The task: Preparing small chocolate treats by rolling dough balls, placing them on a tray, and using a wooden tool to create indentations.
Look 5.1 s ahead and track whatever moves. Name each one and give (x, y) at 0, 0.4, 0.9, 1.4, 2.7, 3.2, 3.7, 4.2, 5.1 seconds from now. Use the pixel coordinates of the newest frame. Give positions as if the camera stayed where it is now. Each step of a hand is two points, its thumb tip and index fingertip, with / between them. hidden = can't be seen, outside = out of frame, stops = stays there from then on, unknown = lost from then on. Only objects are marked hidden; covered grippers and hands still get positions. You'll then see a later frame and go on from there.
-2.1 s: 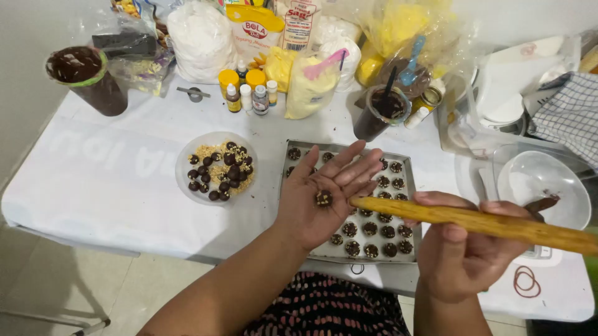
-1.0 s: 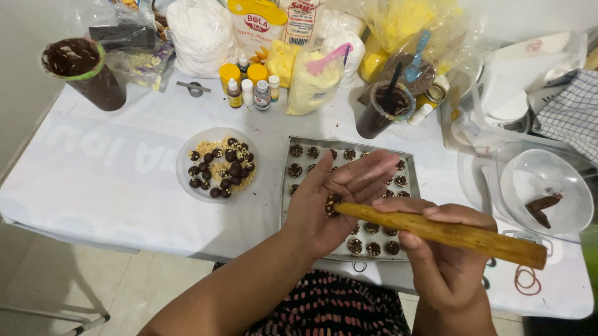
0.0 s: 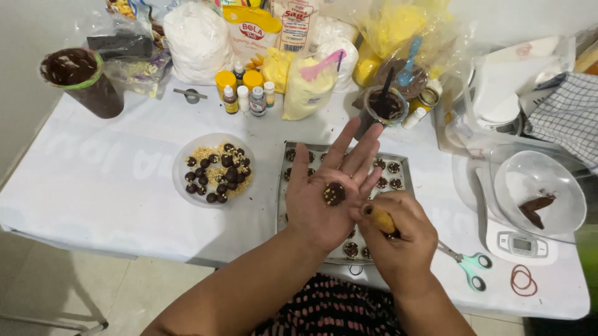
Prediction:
tapered wooden stick: (381, 219) (372, 215) (363, 220) (337, 187) (331, 211) (334, 235) (362, 216) (341, 214) (433, 251)
nut-coated chocolate dough ball: (334, 193) (345, 192) (331, 193) (318, 193) (295, 213) hidden hidden hidden (291, 211)
nut-coated chocolate dough ball: (336, 239) (336, 239) (336, 239) (336, 239) (336, 239) (338, 241) (348, 224) (344, 219) (332, 206)
left hand: (302, 142)/(357, 122) (310, 145)/(364, 123) (319, 149)/(373, 137) (293, 143)/(339, 132) (293, 220)/(287, 199) (313, 241)/(311, 227) (311, 239)/(309, 226) (323, 163)/(360, 165) (323, 156)/(376, 168)
right hand: (355, 213)/(365, 208) (359, 207)/(362, 196) (342, 210)/(346, 196) (319, 195)/(323, 182) (332, 229)/(332, 219) (341, 253)/(338, 236) (349, 237)/(359, 232) (317, 222)/(323, 201) (400, 246)/(390, 226)

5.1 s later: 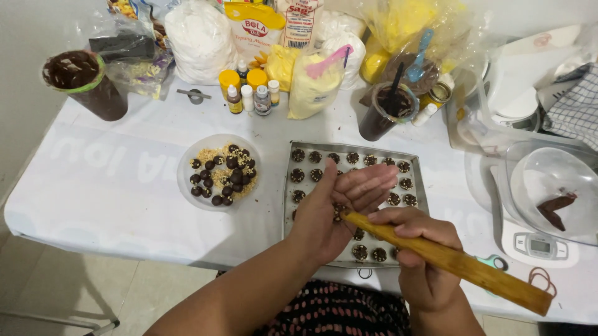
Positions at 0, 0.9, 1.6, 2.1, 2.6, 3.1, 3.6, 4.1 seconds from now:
tapered wooden stick: (448, 259) (450, 264) (436, 254) (457, 200) (387, 220) (376, 221) (379, 190) (335, 224)
nut-coated chocolate dough ball: (340, 212) (346, 215) (347, 220) (341, 210) (341, 211) (344, 209) (348, 208) (337, 238)
left hand: (330, 157)/(386, 169) (332, 160)/(395, 172) (338, 165)/(396, 179) (321, 153)/(375, 145) (323, 155)/(373, 142) (325, 157)/(375, 145) (304, 151)/(343, 136) (178, 147)/(195, 121)
right hand: (412, 254)/(401, 232) (380, 254)/(397, 232) (368, 252)/(387, 226) (422, 209)/(423, 194) (356, 219)/(359, 203) (347, 223)/(355, 198) (350, 211)/(356, 194) (341, 246)/(339, 231)

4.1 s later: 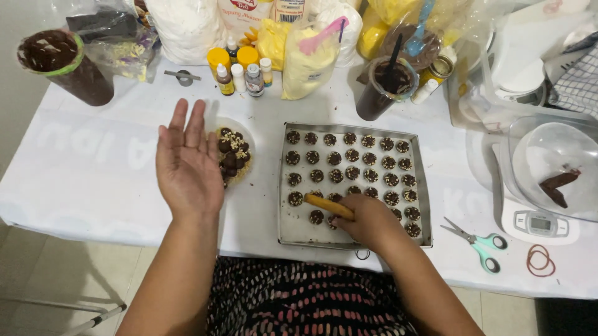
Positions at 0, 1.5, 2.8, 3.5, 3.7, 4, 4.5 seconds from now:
tapered wooden stick: (332, 207) (437, 164) (458, 170) (454, 172) (458, 166) (455, 163) (440, 174)
left hand: (163, 130)/(181, 102) (214, 129)/(220, 126) (220, 128)/(215, 129) (215, 135)/(216, 127) (225, 132)/(220, 130) (217, 133)/(219, 130) (207, 137)/(217, 131)
right hand: (338, 228)/(336, 214) (428, 181)/(428, 173) (443, 184)/(443, 178) (440, 185)/(440, 178) (452, 180)/(458, 173) (455, 178)/(463, 165) (439, 169)/(446, 168)

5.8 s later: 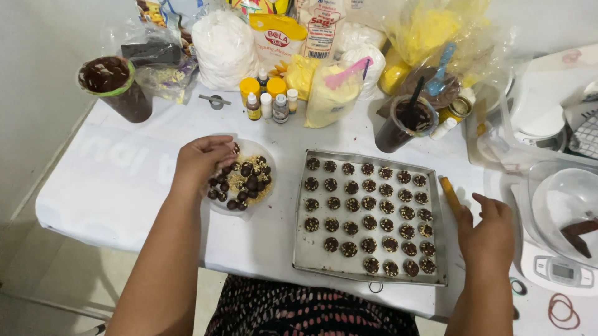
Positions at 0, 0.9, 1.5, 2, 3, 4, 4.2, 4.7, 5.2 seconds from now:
nut-coated chocolate dough ball: (233, 148) (255, 166) (271, 180) (310, 194) (211, 180) (235, 185) (256, 184) (259, 165) hidden
left hand: (231, 148)/(232, 139) (251, 159)/(249, 153) (235, 142)/(273, 137) (294, 155)/(338, 144) (177, 153)/(206, 123) (205, 152)/(240, 130) (230, 146)/(266, 125) (218, 140)/(256, 125) (200, 138)/(239, 116)
right hand: (465, 208)/(475, 197) (252, 170)/(248, 152) (273, 185)/(269, 166) (311, 210)/(302, 180) (269, 150)/(259, 130) (333, 192)/(315, 175) (251, 193)/(247, 172) (262, 170)/(252, 152) (250, 199)/(240, 171)

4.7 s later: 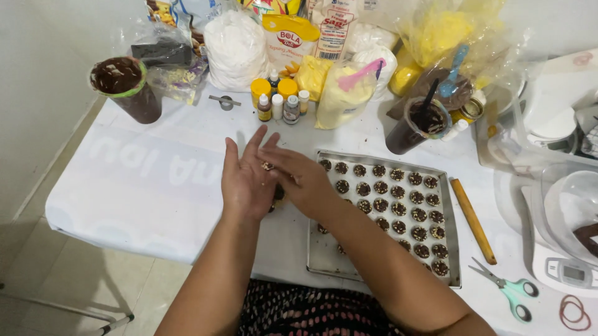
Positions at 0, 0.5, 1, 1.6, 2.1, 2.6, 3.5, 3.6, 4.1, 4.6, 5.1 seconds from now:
tapered wooden stick: (474, 221) (474, 221) (474, 221) (474, 221) (474, 221) (474, 221) (536, 209) (513, 232) (472, 244) (469, 267) (472, 268)
nut-coated chocolate dough ball: (267, 166) hidden hidden hidden hidden (275, 176) (326, 197) (334, 201) (346, 215) (351, 218) (354, 221)
left hand: (226, 141)/(263, 126) (207, 139)/(246, 116) (220, 139)/(260, 120) (232, 139)/(270, 124) (221, 137)/(262, 115) (235, 138)/(273, 115) (317, 151)/(352, 140) (326, 151)/(365, 143) (340, 158)/(386, 154) (343, 159)/(397, 158) (342, 159)/(401, 155)
right hand: (271, 171)/(260, 153) (259, 201)/(249, 172) (258, 194)/(250, 162) (257, 196)/(247, 164) (261, 211)/(248, 184) (280, 203)/(270, 166) (537, 211)/(575, 208) (509, 237)/(568, 232) (432, 243)/(463, 231) (414, 255)/(459, 248) (407, 258)/(456, 249)

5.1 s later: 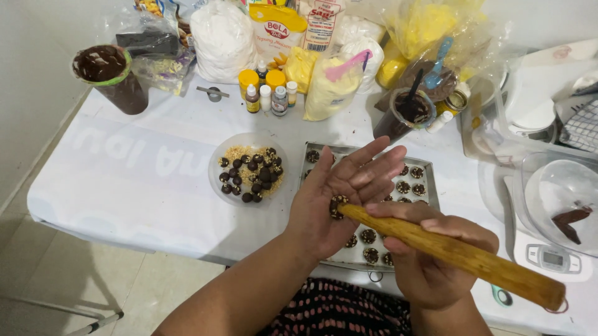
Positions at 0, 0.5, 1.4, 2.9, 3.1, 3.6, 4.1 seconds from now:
tapered wooden stick: (453, 251) (487, 258) (359, 197) (361, 201) (364, 201) stops
nut-coated chocolate dough ball: (339, 207) (341, 204) (335, 202) (309, 236) stops
left hand: (328, 147)/(386, 143) (329, 148)/(380, 141) (310, 143)/(360, 133) (273, 155)/(271, 140) (270, 154)/(266, 134) (253, 141)/(251, 126) (259, 147)/(259, 142)
right hand: (390, 240)/(435, 229) (507, 262)/(510, 253) (337, 205)/(343, 195) (343, 211)/(345, 206) (345, 212)/(348, 206) (349, 209)/(350, 202) (347, 205)/(350, 198)

